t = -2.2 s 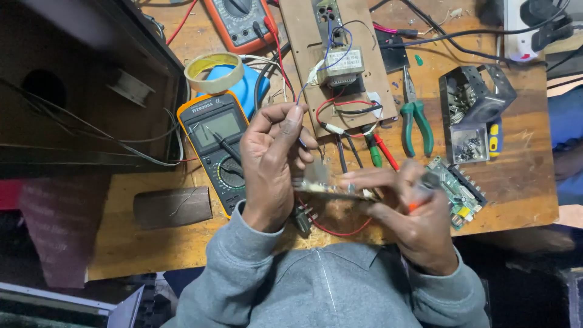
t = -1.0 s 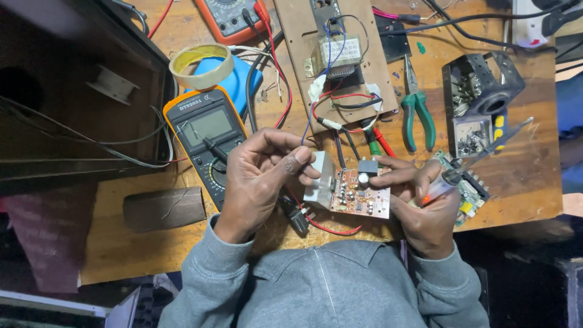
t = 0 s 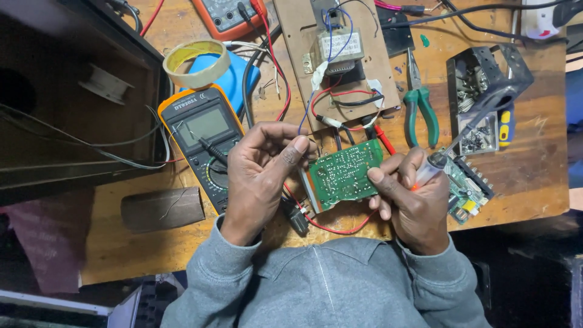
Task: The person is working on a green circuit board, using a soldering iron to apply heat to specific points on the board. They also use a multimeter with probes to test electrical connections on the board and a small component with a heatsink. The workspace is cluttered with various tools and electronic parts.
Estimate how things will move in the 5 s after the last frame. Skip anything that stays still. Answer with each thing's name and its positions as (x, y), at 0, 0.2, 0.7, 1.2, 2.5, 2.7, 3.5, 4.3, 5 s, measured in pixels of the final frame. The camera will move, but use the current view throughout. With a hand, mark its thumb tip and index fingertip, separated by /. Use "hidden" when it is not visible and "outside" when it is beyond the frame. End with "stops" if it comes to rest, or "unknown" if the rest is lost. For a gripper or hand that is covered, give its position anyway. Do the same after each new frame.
green circuit board with heatsink: (344, 175) (343, 173) (344, 165) (348, 160) (344, 162) (343, 162) (349, 159) (360, 157) (359, 157)
soldering iron with clear handle: (435, 162) (433, 158) (419, 148) (423, 147) (417, 152) (422, 153) (425, 152) (431, 180) (421, 182)
thin blue wire: (303, 120) (312, 123) (323, 124) (328, 129) (318, 126) (316, 126) (342, 129) (348, 131) (348, 122)
left hand: (304, 142)/(302, 136) (311, 148)/(308, 139) (326, 159)/(331, 151) (337, 166)/(338, 160) (323, 158)/(323, 156) (322, 158)/(320, 156) (335, 165)/(345, 163) (346, 162)/(352, 157) (346, 164)/(357, 133)
right hand: (373, 173)/(408, 185) (374, 170)/(407, 183) (369, 160)/(399, 175) (371, 158)/(400, 174) (371, 164)/(403, 183) (370, 165)/(404, 182) (372, 165)/(404, 177) (421, 192)/(424, 169) (420, 193)/(422, 176)

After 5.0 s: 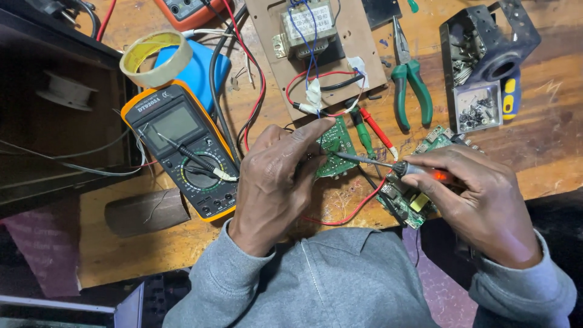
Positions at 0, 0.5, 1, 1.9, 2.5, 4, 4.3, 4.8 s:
green circuit board with heatsink: (334, 149) (334, 149) (335, 147) (329, 150) (318, 154) (282, 141) (275, 133) (274, 132)
soldering iron with clear handle: (408, 169) (408, 164) (421, 157) (430, 146) (387, 156) (357, 113) (353, 102) (379, 110)
thin blue wire: (318, 111) (319, 110) (318, 107) (272, 27) stops
thin black wire: outside outside outside outside hidden (274, 78) (266, 75) (269, 75)
left hand: (323, 156)/(328, 123) (322, 155)/(328, 118) (321, 155)/(327, 113) (320, 156)/(314, 110) (365, 6)/outside (277, 105)/(280, 99) (274, 100)/(273, 96) (275, 106)/(274, 100)
right hand: (407, 181)/(409, 162) (405, 176)/(411, 156) (416, 168)/(422, 147) (393, 165)/(401, 170) (348, 172)/(367, 175) (309, 128)/(345, 146) (301, 118)/(344, 138) (335, 116)/(352, 127)

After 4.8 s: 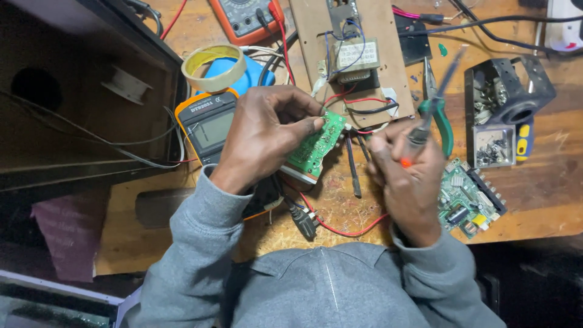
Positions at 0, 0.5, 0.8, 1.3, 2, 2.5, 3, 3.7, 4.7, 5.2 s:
green circuit board with heatsink: (316, 146) (314, 134) (312, 138) (314, 139) (310, 139) (308, 139) (308, 139) (313, 137) stops
soldering iron with clear handle: (418, 138) (379, 142) (390, 143) (413, 164) (398, 158) (388, 155) (389, 154) outside (520, 153) (520, 153)
thin black wire: (326, 96) (325, 91) (321, 89) (321, 89) (317, 90) (315, 89) (316, 89) (315, 90) (324, 92) (324, 92)
left hand: (320, 123)/(321, 118) (316, 117)/(315, 115) (314, 114)/(313, 115) (312, 112)/(312, 116) (304, 116)/(298, 120) (304, 115)/(299, 120) (304, 115)/(299, 120) (307, 114)/(305, 119) (326, 176)/(282, 129) (325, 176)/(283, 127)
right hand: (376, 138)/(391, 149) (327, 155)/(338, 137) (356, 151)/(375, 149) (438, 187)/(415, 172) (416, 162)/(414, 151) (406, 157)/(406, 148) (407, 155)/(405, 148) outside outside outside

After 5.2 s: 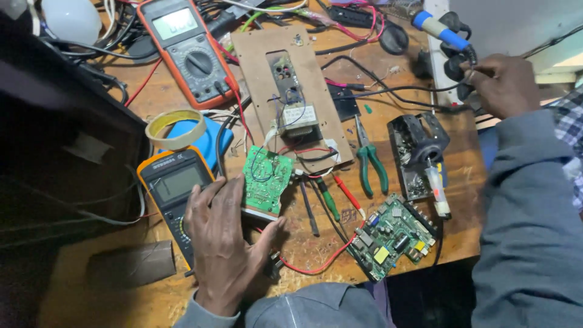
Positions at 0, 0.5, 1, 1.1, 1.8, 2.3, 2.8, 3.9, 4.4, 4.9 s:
left hand: (282, 219)/(241, 179) (279, 218)/(237, 179) (276, 217)/(235, 178) (278, 217)/(237, 178) (278, 215)/(236, 175) (283, 216)/(240, 176) (283, 212)/(241, 174) (300, 204)/(232, 155) (294, 189)/(244, 147) (303, 200)/(241, 149)
right hand: (469, 73)/(466, 67) (489, 77)/(486, 73) (356, 138)/(346, 132) (316, 130)/(315, 108) (277, 133)/(275, 102) (471, 46)/(455, 38) (464, 53)/(454, 43) unknown

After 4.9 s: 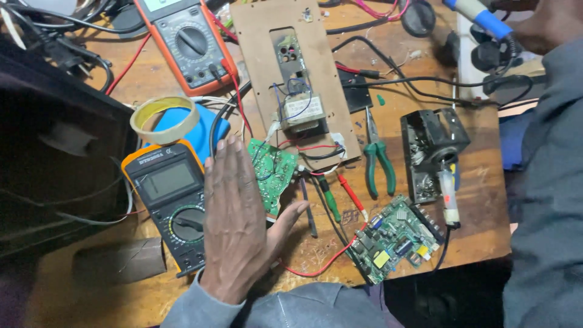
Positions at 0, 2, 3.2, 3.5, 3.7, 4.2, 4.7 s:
green circuit board with heatsink: (271, 177) (271, 177) (257, 188) (255, 191) (255, 191) (300, 194) (307, 201)
left hand: (307, 204)/(240, 147) (205, 267)/(168, 250) (202, 269)/(165, 254) (201, 276)/(183, 260) (208, 227)/(202, 215) (248, 185)/(255, 193) (276, 229)/(269, 214)
right hand: (527, 45)/(527, 23) (473, 122)/(468, 116) (259, 227)/(255, 188) (268, 231)/(276, 187) (255, 236)/(294, 168) (296, 231)/(332, 164) (313, 237)/(342, 167)

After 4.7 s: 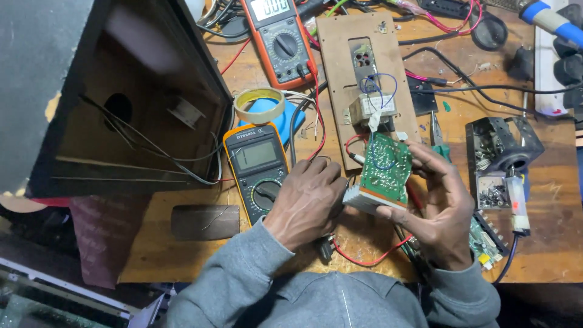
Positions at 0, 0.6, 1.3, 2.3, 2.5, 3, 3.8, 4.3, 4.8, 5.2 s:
green circuit board with heatsink: (383, 173) (405, 161) (360, 176) (357, 170) stops
black multimeter probe with lead: hidden hidden hidden (307, 266) (333, 262) (268, 303) (319, 259) (316, 285) (262, 297) (199, 311)
red multimeter probe with lead: (414, 198) hidden hidden (412, 281) (402, 262) outside (380, 252) (404, 269) (430, 241) (436, 247)
left hand: (337, 209)/(335, 193) (369, 243)/(352, 221) (376, 275)/(370, 278) (344, 271)/(335, 279) (333, 267)/(329, 266) (318, 239)/(332, 227) (293, 244)/(294, 245) (350, 284)/(329, 269) (290, 260)/(292, 242) outside/(216, 320)
right hand: (382, 208)/(414, 148) (397, 196)/(440, 144) (351, 211)/(389, 158) (429, 291)/(421, 277) (421, 268)/(408, 252) outside (393, 256)/(375, 240) (413, 270)/(401, 251) (446, 242)/(441, 232) (441, 252)/(438, 235)

